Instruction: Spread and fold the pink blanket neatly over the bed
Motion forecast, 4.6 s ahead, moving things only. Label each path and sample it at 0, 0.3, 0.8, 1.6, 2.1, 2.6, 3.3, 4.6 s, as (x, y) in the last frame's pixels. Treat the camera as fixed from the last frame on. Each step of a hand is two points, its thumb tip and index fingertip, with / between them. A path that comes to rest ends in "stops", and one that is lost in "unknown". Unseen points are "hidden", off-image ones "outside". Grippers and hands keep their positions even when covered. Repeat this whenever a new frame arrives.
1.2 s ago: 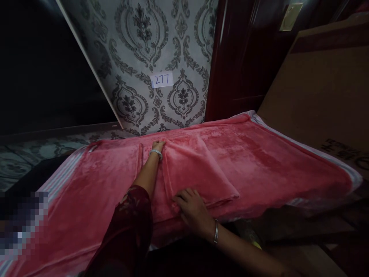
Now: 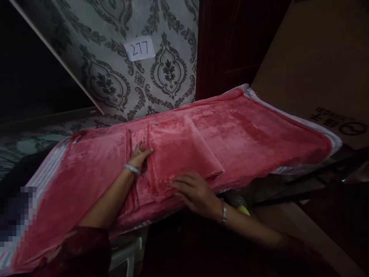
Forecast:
pink plush blanket: (145, 169) (154, 161) (154, 159) (145, 170) (148, 170) (146, 170) stops
left hand: (154, 148)/(142, 140) (161, 163)/(152, 149) (160, 156)/(155, 145) (151, 133)/(139, 131) (154, 129)/(150, 130) (148, 126)/(146, 131) (146, 127)/(146, 131) (145, 132)/(143, 126)
right hand: (176, 191)/(169, 186) (225, 182)/(218, 180) (210, 183)/(210, 176) (218, 186)/(216, 180) (218, 146)/(213, 144) (182, 116)/(179, 117) (182, 116)/(185, 119) (180, 118)/(182, 121)

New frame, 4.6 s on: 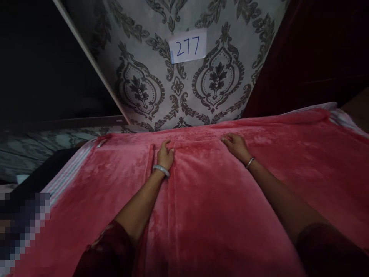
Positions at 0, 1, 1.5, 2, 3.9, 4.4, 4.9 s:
pink plush blanket: (164, 208) (167, 204) (166, 211) (164, 225) (165, 214) (167, 200) (167, 204)
left hand: (172, 150)/(170, 141) (177, 145)/(175, 137) (180, 182)/(168, 173) (190, 259)/(179, 251) (175, 142)/(173, 143) unknown
right hand: (220, 140)/(222, 143) (212, 152)/(213, 140) (213, 154)/(215, 143) (203, 266)/(198, 240) outside/(189, 276) (226, 145)/(229, 140) (222, 144)/(225, 137)

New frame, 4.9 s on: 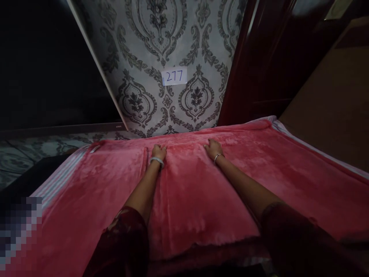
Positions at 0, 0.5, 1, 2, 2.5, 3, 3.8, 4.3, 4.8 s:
pink plush blanket: (160, 199) (162, 201) (162, 196) (161, 202) (151, 199) (149, 203) (155, 197) (154, 195) (154, 198)
left hand: (167, 147)/(164, 143) (183, 155)/(175, 148) (182, 155)/(174, 148) (182, 172)/(178, 160) (165, 198)/(163, 200) (168, 212)/(167, 196) (188, 218)/(181, 195) (179, 196)/(184, 180) (164, 149)/(164, 145)
right hand: (204, 145)/(206, 141) (191, 152)/(195, 146) (207, 150)/(208, 144) (217, 170)/(216, 159) (219, 210)/(212, 193) (197, 250)/(187, 236) (220, 209)/(219, 188) (208, 170)/(203, 158) (177, 152)/(175, 145)

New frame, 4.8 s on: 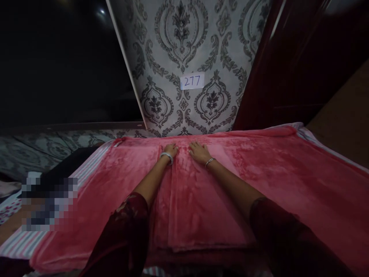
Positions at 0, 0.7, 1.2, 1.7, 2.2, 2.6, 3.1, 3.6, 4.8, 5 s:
left hand: (177, 147)/(177, 145) (179, 146)/(180, 139) (187, 162)/(180, 147) (188, 163)/(180, 148) (187, 158)/(180, 146) (195, 170)/(189, 159) (196, 177)/(188, 163) (202, 219)/(199, 194) (195, 218)/(200, 199) (186, 170)/(188, 157)
right hand: (190, 151)/(188, 145) (188, 155)/(188, 147) (186, 152)/(184, 144) (200, 153)/(202, 146) (227, 153)/(228, 148) (187, 176)/(184, 163) (232, 181)/(235, 168) (203, 209)/(196, 189) (211, 181)/(208, 164) (194, 168)/(192, 156)

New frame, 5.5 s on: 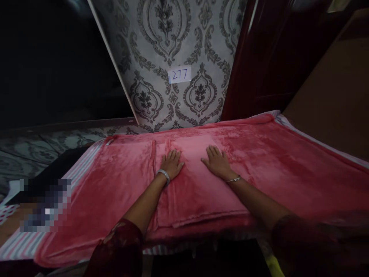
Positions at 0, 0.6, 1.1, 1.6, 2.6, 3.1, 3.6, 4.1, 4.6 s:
pink plush blanket: (161, 189) (161, 184) (164, 185) (162, 182) (165, 183) (162, 181) (162, 182) (163, 182) (165, 182)
left hand: (182, 162)/(180, 152) (179, 149)/(177, 141) (179, 150)/(175, 142) (178, 147)/(175, 141) (201, 192)/(195, 172) (204, 214)/(196, 190) (154, 178)/(155, 162) (160, 172)/(157, 160) (167, 176)/(163, 161)
right hand: (202, 159)/(206, 149) (180, 149)/(178, 142) (201, 145)/(204, 139) (220, 150)/(222, 145) (219, 180)/(214, 165) (235, 198)/(230, 181) (238, 200)/(235, 183) (239, 199)/(236, 182) (241, 196)/(239, 179)

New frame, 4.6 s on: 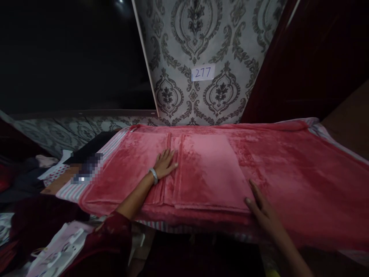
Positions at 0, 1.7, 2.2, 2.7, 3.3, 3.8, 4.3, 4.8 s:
pink plush blanket: (174, 169) (172, 169) (172, 168) (139, 163) (132, 172) (132, 171) (157, 162) (185, 180)
left hand: (177, 165)/(175, 151) (221, 193)/(224, 178) (218, 189)/(223, 174) (128, 169)/(122, 161) (87, 186)/(85, 183) (112, 166)/(110, 164) unknown

